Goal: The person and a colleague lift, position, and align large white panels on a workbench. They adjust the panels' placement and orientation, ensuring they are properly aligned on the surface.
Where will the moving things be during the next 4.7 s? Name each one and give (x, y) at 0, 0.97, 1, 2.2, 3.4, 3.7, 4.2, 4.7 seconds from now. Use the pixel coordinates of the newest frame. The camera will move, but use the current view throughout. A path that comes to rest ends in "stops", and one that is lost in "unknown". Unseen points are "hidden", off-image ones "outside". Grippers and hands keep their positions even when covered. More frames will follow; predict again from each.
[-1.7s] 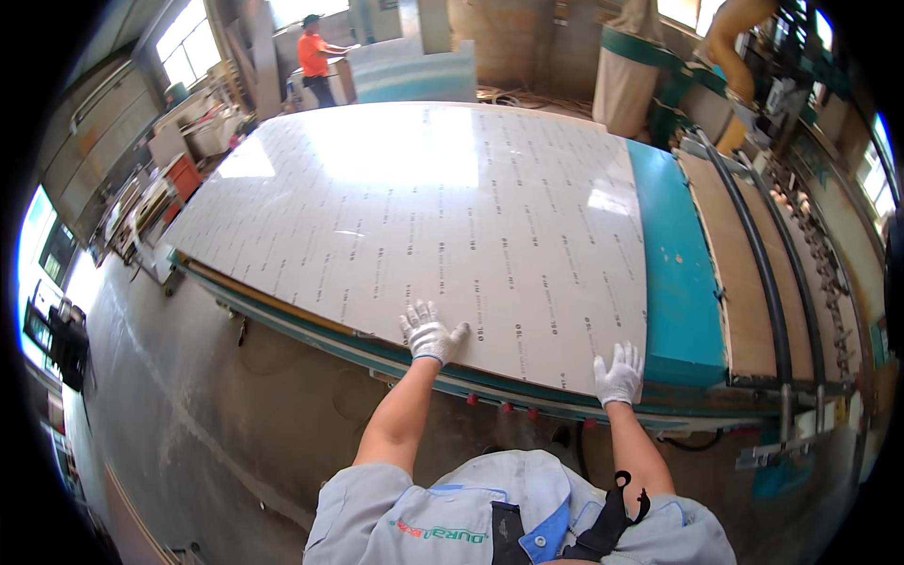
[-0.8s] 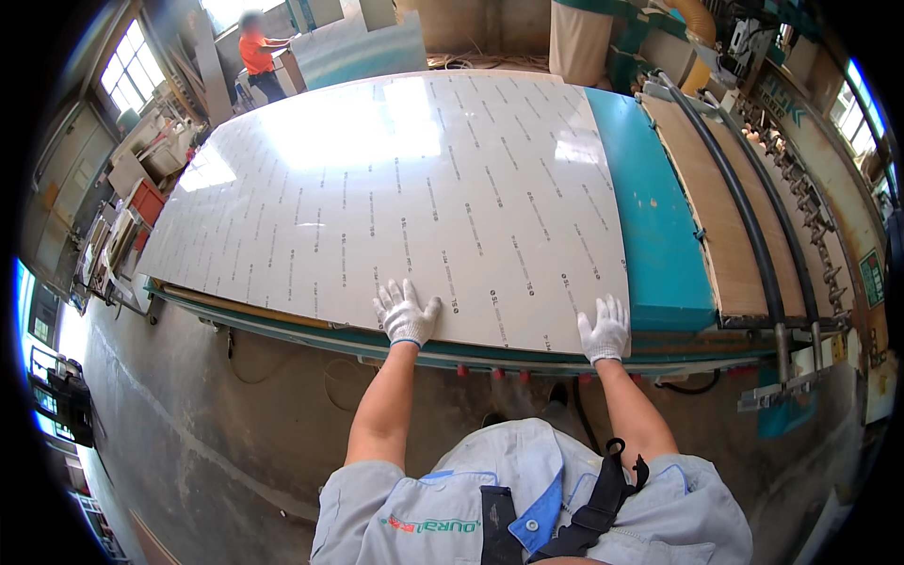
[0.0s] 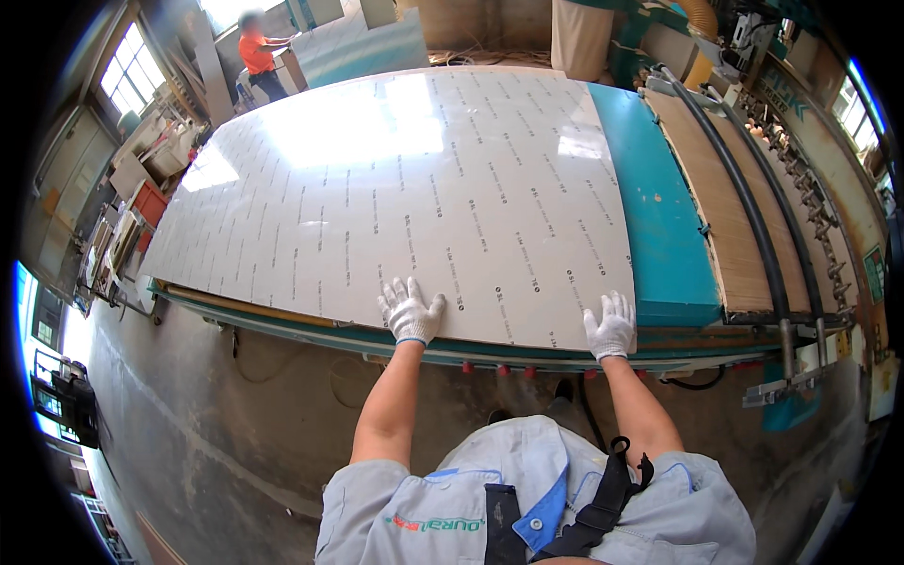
large white panel with printed film: (404, 195) (406, 194) (407, 195) (401, 199) (392, 211) (402, 200) (409, 190) (406, 190)

